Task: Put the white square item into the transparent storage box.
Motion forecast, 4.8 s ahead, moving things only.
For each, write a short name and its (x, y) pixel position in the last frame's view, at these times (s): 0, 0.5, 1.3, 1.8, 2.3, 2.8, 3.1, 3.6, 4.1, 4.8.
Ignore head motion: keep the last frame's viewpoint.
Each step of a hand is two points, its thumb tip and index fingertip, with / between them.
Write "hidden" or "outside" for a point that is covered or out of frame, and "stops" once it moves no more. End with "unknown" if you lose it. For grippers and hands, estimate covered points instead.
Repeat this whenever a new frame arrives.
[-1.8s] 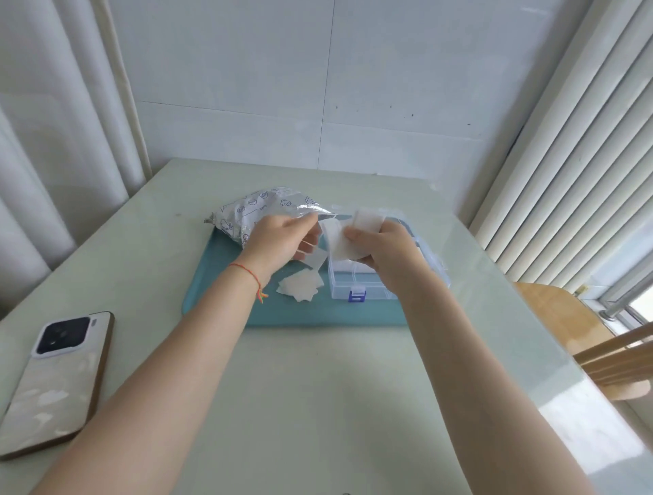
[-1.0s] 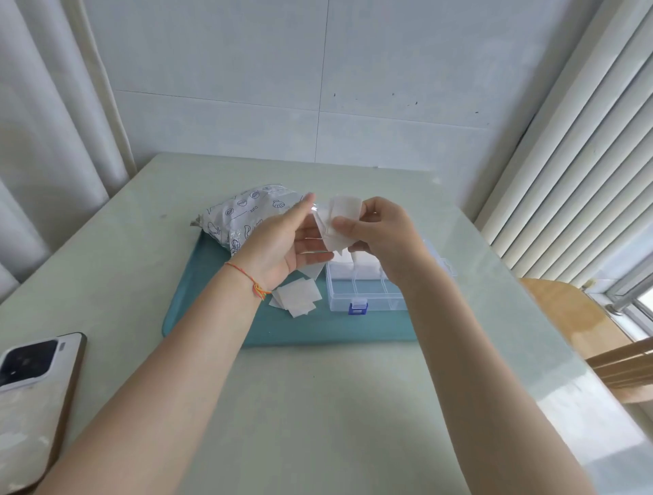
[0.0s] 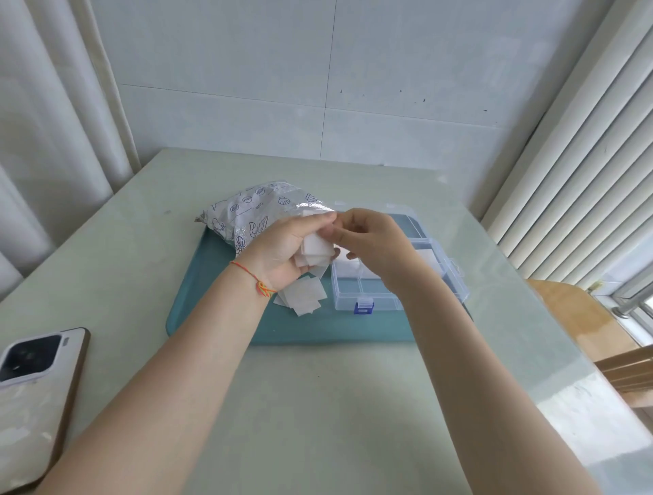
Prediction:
left hand: (333, 217)/(347, 221) (341, 232)/(346, 225) (346, 223)/(346, 221) (327, 205)/(340, 224) (302, 198)/(336, 228) (305, 207)/(329, 227) (295, 206)/(328, 233) (307, 195)/(339, 227) (327, 198)/(347, 231) (324, 206)/(342, 235)
right hand: (323, 229)/(332, 236) (305, 277)/(307, 200) (305, 272)/(308, 188) (302, 267)/(314, 182) (300, 275)/(304, 186) (306, 271)/(297, 189) (300, 283)/(305, 202) (310, 267)/(319, 219) (345, 223)/(341, 227) (331, 225)/(330, 235)

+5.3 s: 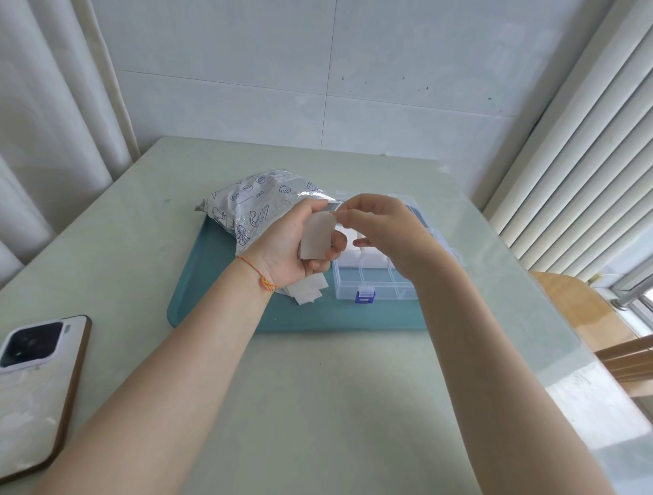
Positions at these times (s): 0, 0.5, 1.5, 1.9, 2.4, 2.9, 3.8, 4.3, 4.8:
stack of white square pads: (317, 236) (319, 233) (318, 240) (323, 242) (399, 241) (458, 231) (451, 253) (426, 258) (426, 258)
left hand: (329, 205)/(343, 225) (329, 203)/(350, 222) (319, 190)/(340, 235) (325, 188)/(354, 220) (393, 179)/(414, 238) (409, 225)/(418, 232) (417, 238)/(418, 256) (368, 217)/(375, 226) (299, 280)/(286, 292)
right hand: (337, 216)/(335, 221) (346, 212)/(342, 215) (325, 227)/(337, 230) (310, 267)/(319, 216) (393, 228)/(390, 227) (450, 224)/(449, 226) (442, 233)/(439, 238) (393, 221)/(387, 226) (294, 299)/(293, 271)

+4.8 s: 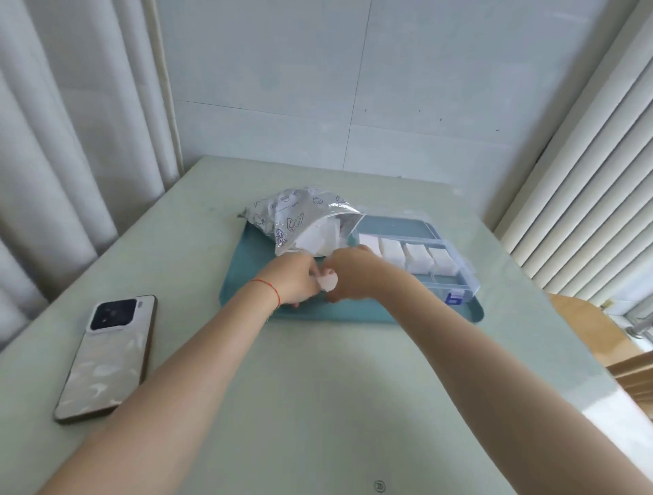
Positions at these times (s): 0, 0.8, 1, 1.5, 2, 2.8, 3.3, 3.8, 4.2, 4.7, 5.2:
stack of white square pads: (326, 280) (346, 251) (352, 245) (366, 215) (363, 232) (361, 213) (326, 227) (321, 225) (323, 226) (336, 238) (337, 246)
left hand: (329, 276)/(316, 288) (337, 247)/(334, 252) (348, 238)/(345, 244) (355, 226)/(361, 229) (357, 232)/(353, 239) (343, 216)/(361, 218) (338, 229)/(337, 223) (341, 217)/(341, 213) (350, 203)/(349, 214) (350, 221)/(357, 214) (358, 236)/(357, 228)
right hand: (323, 294)/(322, 271) (342, 253)/(345, 239) (352, 243)/(362, 229) (381, 209)/(381, 218) (371, 232)/(380, 230) (366, 218)/(375, 224) (352, 240)/(353, 242) (351, 234)/(353, 239) (369, 223)/(367, 226) (343, 233)/(353, 228) (328, 262)/(328, 221)

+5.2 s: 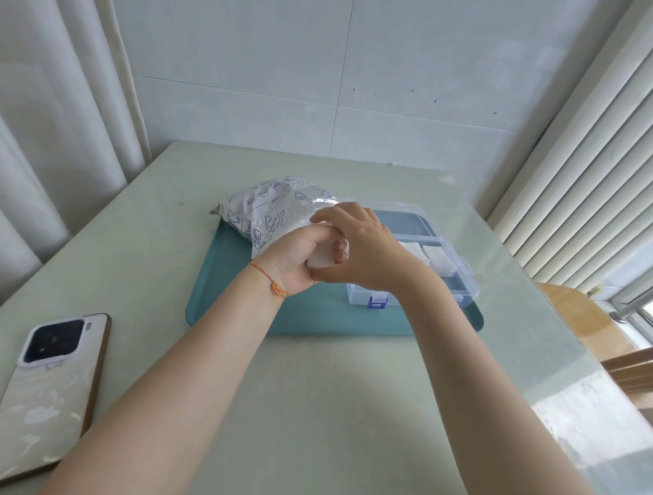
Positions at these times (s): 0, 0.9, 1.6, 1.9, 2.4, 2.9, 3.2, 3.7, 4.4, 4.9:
stack of white square pads: (322, 253) (357, 227) (437, 247) (444, 249) (444, 261) stops
thin white square pads: (332, 261) (332, 261) (332, 261) (332, 261) (332, 261) (330, 258) (329, 256) (305, 222) (264, 217) (287, 223)
left hand: (346, 238)/(345, 231) (383, 254)/(397, 233) (419, 247)/(426, 243) (425, 253)/(432, 242) (441, 254)/(444, 254) (395, 226)/(402, 226) (306, 222)/(316, 227) (298, 226)/(292, 243) (260, 223)/(258, 241) (274, 230)/(283, 220)
right hand: (312, 270)/(312, 222) (364, 230)/(367, 229) (448, 234)/(441, 231) (454, 235)/(444, 232) (446, 241)/(439, 242) (421, 216)/(413, 220) (334, 261)/(332, 243) (324, 233)/(313, 238) (299, 246)/(305, 239) (347, 237)/(346, 240)

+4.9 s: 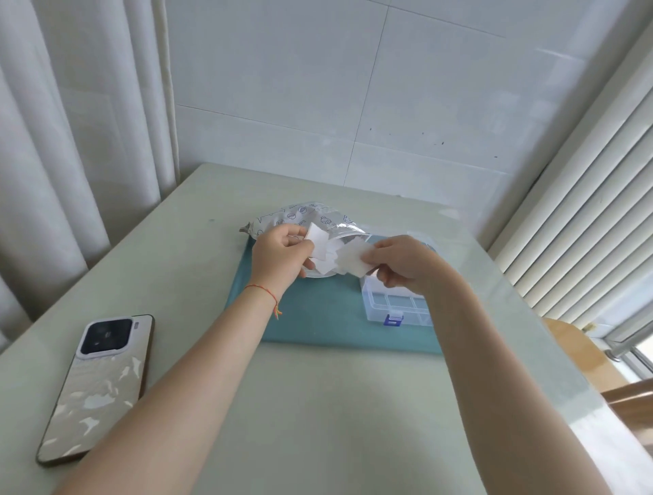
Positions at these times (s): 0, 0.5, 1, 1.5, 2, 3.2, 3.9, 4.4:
thin white square pads: (317, 243) (380, 240) stops
left hand: (304, 249)/(313, 240) (363, 248)/(373, 242) (368, 251)/(376, 247) (363, 251)/(369, 241) (366, 250)/(375, 240) (361, 246)/(367, 234) (362, 250)/(365, 238) (367, 251)/(373, 243)
right hand: (368, 258)/(367, 262) (384, 247)/(388, 249) (390, 240)/(384, 250) (389, 246)/(392, 246) (385, 246)/(387, 248) (393, 247)/(371, 240) (398, 247)/(378, 234) (395, 246)/(383, 249)

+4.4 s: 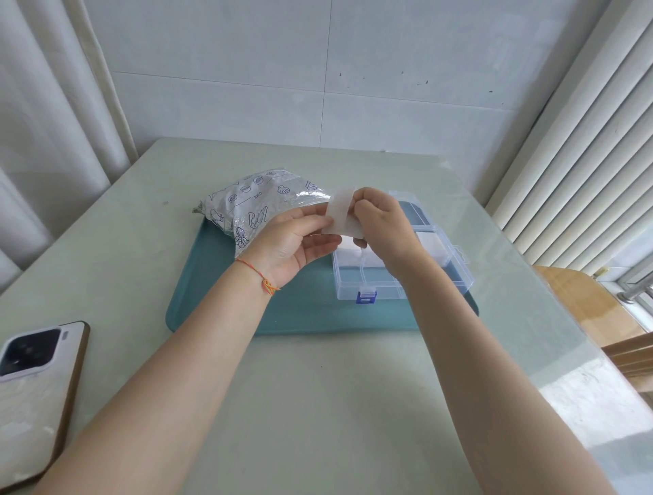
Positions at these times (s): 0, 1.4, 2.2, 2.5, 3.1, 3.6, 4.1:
thin white square pads: (342, 213) (334, 206) (329, 226) (313, 221) (348, 250) (337, 240) (322, 243)
left hand: (330, 222)/(336, 211) (322, 213)/(330, 198) (313, 207)/(320, 212) (303, 209)/(306, 220) (340, 229)/(350, 236) (345, 231)/(366, 230) (341, 229)/(349, 217)
right hand: (363, 213)/(348, 217) (360, 206)/(349, 200) (353, 212)/(327, 212) (379, 193)/(362, 180) (350, 231)/(335, 209) (352, 220)/(348, 198) (317, 263)/(311, 205)

